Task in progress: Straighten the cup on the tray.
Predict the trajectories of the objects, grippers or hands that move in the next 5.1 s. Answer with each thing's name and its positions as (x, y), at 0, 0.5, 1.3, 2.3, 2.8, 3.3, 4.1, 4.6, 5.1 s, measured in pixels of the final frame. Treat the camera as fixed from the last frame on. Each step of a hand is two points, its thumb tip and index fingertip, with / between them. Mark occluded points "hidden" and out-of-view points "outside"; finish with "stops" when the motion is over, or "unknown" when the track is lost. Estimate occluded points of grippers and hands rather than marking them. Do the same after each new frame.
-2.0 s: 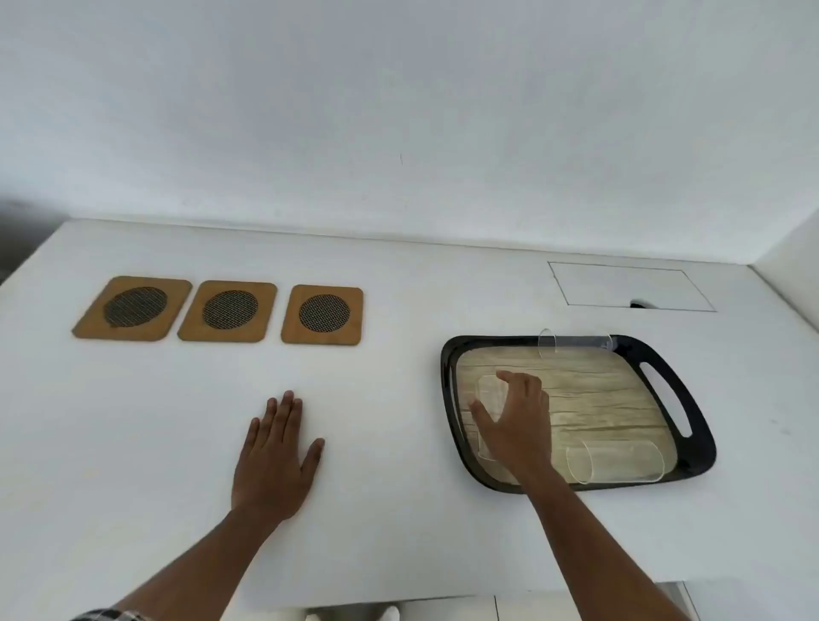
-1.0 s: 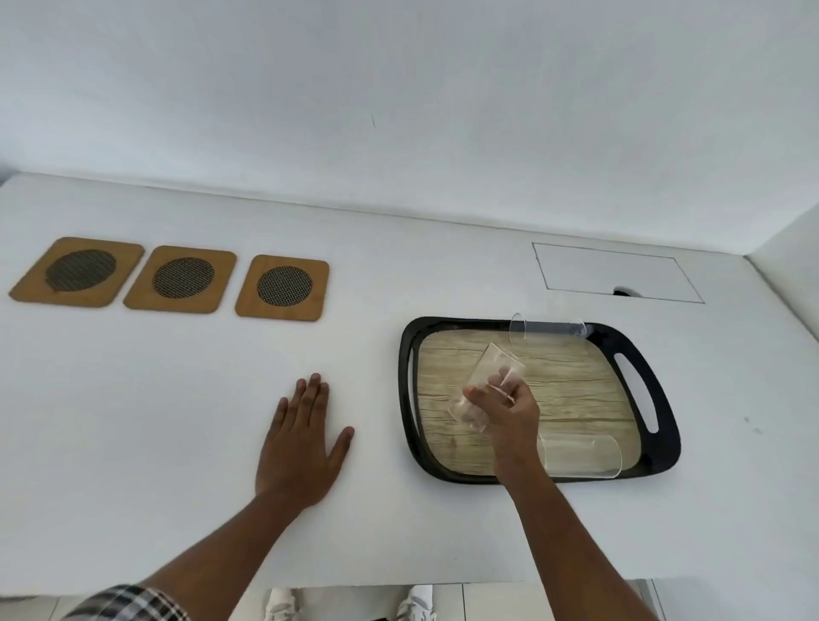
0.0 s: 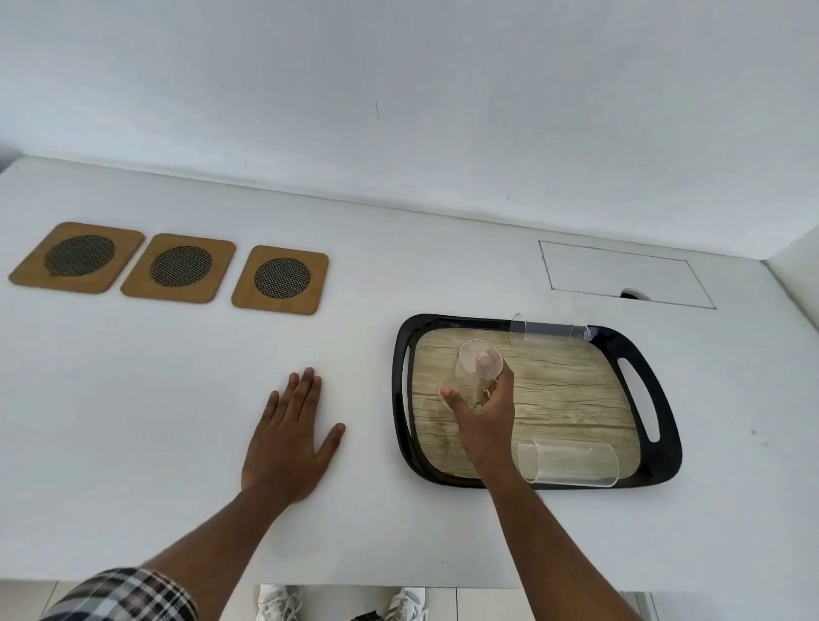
clear drinking glass: (568, 462) (568, 462) (565, 461) (585, 388) (547, 376) stops
clear drinking glass: (550, 332) (550, 332) (550, 332) (550, 332) (550, 332) (550, 332) (549, 331) (609, 346) (615, 372)
left hand: (335, 424)/(313, 377) (334, 424)/(312, 377) (365, 416)/(338, 371) stops
right hand: (441, 390)/(482, 355) (442, 399)/(493, 366) (562, 493)/(562, 434) (541, 403)/(598, 357) (520, 395)/(551, 342) (511, 397)/(553, 339) (554, 311)/(580, 337) (607, 340)/(650, 331) (587, 386)/(622, 348)

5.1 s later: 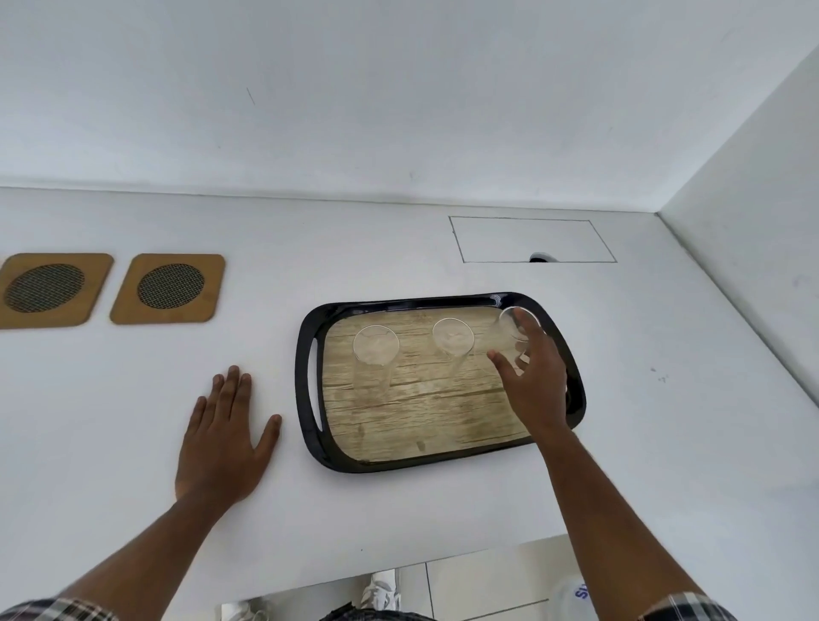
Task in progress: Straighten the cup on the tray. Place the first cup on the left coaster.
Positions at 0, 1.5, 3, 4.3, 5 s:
clear drinking glass: (375, 362) (375, 362) (111, 345) outside outside
left hand: (270, 418)/(240, 377) (164, 440)/(150, 396) outside outside outside
right hand: (489, 351)/(515, 310) (339, 376)/(393, 329) (64, 378)/(124, 320) outside outside

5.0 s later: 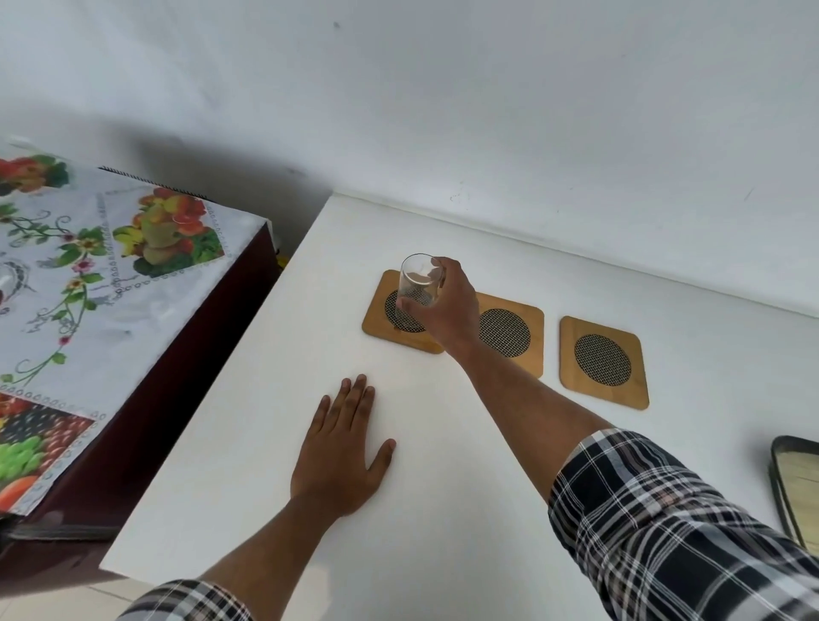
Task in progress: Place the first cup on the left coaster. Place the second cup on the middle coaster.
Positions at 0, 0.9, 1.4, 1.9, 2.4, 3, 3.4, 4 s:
clear drinking glass: outside outside outside outside outside outside (641, 395) (530, 315)
left hand: (388, 438)/(366, 386) (467, 467)/(444, 412) (662, 550)/(613, 472) (666, 551)/(620, 477) (653, 543)/(618, 474) (610, 514)/(565, 444) (491, 460)/(467, 405) (483, 454)/(468, 400)
right hand: (397, 301)/(435, 264) (560, 415)/(597, 392) outside outside outside (811, 472)/outside (601, 403)/(649, 389) (502, 327)/(543, 305)

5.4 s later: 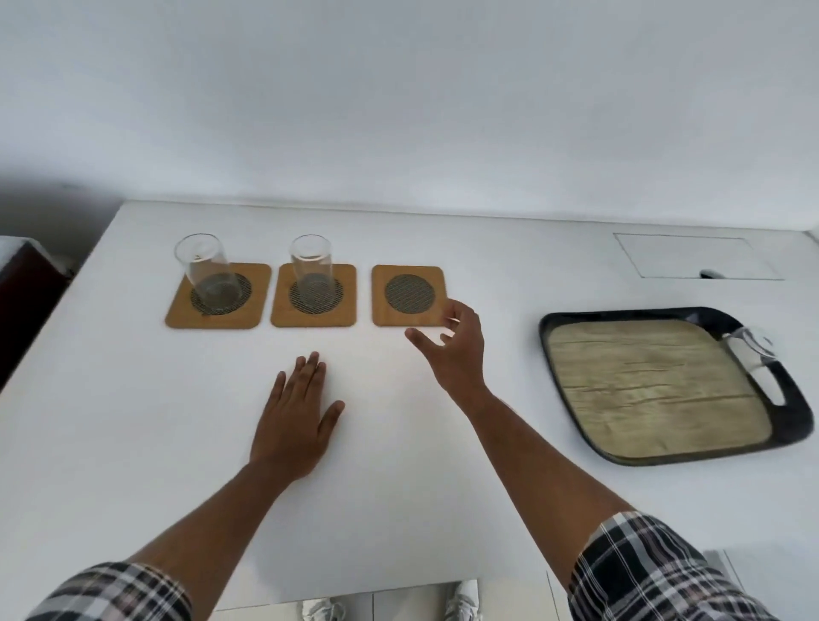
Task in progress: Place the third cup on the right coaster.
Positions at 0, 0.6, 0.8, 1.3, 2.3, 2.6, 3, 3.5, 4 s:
clear drinking glass: (742, 352) (742, 352) (742, 352) (743, 353) (559, 315) (461, 302) (419, 271) stops
left hand: (337, 401)/(319, 361) (517, 424)/(485, 382) (515, 423)/(487, 381) (516, 423)/(487, 380) (401, 399)/(372, 360) (379, 395)/(352, 356) stops
right hand: (408, 332)/(444, 307) (660, 366)/(691, 366) (691, 376)/(730, 391) (707, 356)/(741, 364) (530, 331)/(566, 317) (435, 322)/(466, 305) (397, 287)/(428, 272) (397, 283)/(427, 268) (402, 302)/(439, 284)

